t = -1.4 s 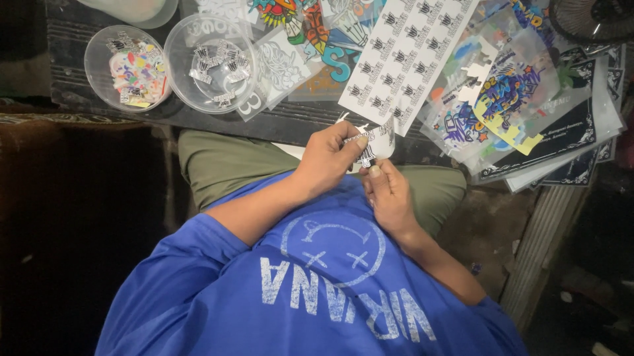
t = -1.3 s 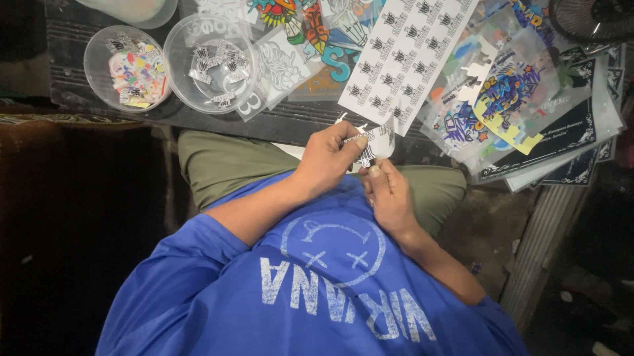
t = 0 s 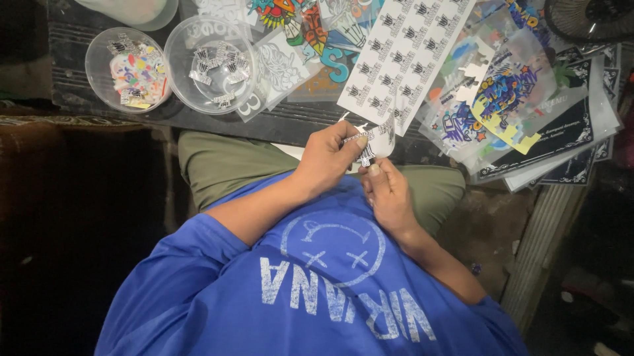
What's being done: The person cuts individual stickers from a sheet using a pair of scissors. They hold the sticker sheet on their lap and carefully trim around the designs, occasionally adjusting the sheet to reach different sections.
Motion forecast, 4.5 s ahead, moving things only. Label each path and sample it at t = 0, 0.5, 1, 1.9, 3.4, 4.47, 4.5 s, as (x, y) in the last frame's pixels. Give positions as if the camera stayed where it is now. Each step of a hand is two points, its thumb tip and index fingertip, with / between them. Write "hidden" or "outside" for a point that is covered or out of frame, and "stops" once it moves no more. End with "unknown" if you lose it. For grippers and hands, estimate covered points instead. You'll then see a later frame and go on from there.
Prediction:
white sticker strip with black logos: (381, 133) (382, 132) (383, 131) (385, 133) (375, 127) (372, 119) (372, 120)
small black scissors: (371, 163) (371, 162) (370, 163) (373, 164) (404, 142) (402, 147) (404, 147)
left hand: (358, 138)/(361, 143) (357, 139)/(360, 143) (357, 140)/(360, 144) (360, 138)/(364, 144) (366, 136)/(363, 130) stops
right hand: (375, 165)/(360, 174) (375, 166)/(360, 174) (373, 164)/(358, 175) (376, 165)/(363, 176) (395, 136)/(381, 130) (383, 142)/(381, 141) (382, 143)/(381, 141)

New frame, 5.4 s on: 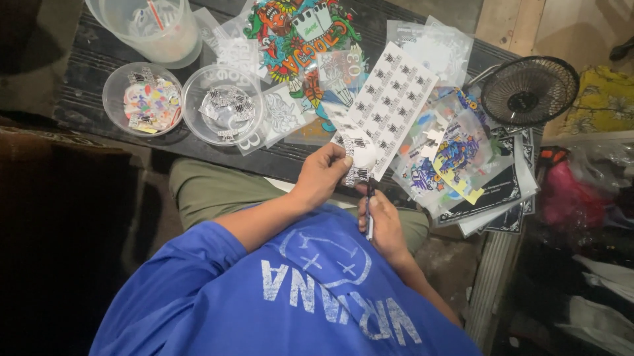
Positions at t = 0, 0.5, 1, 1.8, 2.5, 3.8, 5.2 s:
small black scissors: (371, 203) (379, 201) (381, 189) (371, 197) (362, 212) (363, 210) (364, 206)
left hand: (347, 161)/(347, 162) (343, 157)/(343, 160) (342, 157)/(343, 159) (344, 158)/(344, 160) (355, 173)/(355, 171) stops
right hand: (372, 197)/(358, 187) (385, 191)/(368, 190) (385, 186)/(370, 188) (378, 192)/(354, 189) (366, 196)/(353, 210) (366, 198)/(351, 205) (366, 198)/(353, 214)

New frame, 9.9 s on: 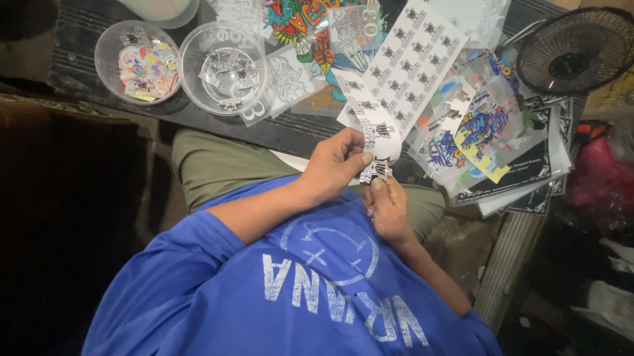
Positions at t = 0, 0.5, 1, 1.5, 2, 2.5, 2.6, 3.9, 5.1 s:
white sticker strip with black logos: (377, 128) (376, 125) (371, 120) (374, 126) (379, 130) (380, 133) (380, 133) (383, 136) (380, 142)
right hand: (376, 175)/(369, 199) (380, 175)/(368, 197) (385, 174)/(369, 184) (379, 173)/(361, 193) (380, 171)/(367, 195) (378, 170)/(367, 195) (378, 170)/(367, 195) (379, 174)/(370, 197) (376, 179)/(364, 186)

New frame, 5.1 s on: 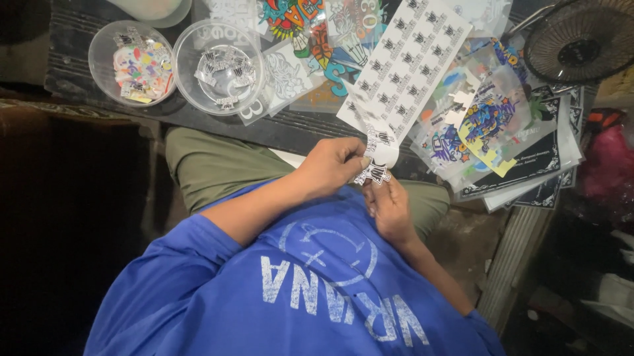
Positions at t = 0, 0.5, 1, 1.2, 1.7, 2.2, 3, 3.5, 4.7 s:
white sticker strip with black logos: (379, 140) (380, 150) (377, 155) (376, 149) (371, 162) (386, 134) (432, 71) (443, 68) (444, 89)
small black scissors: (375, 188) (374, 191) (374, 191) (375, 193) (395, 174) (403, 161) (471, 68) (470, 78) (452, 115)
left hand: (362, 160)/(364, 162) (360, 160)/(361, 162) (359, 162)/(358, 165) (361, 166)/(359, 169) (357, 162)/(355, 164) (354, 143)/(351, 128) (452, 262)/(469, 253) (445, 278)/(481, 269) (391, 149)/(384, 119)
right hand: (376, 178)/(364, 185) (372, 181)/(360, 186) (373, 181)/(361, 189) (377, 180)/(364, 190) (392, 166)/(386, 165) (387, 143)/(392, 140) (464, 60)/(461, 65) (458, 74)/(456, 80) (438, 110)/(438, 113)

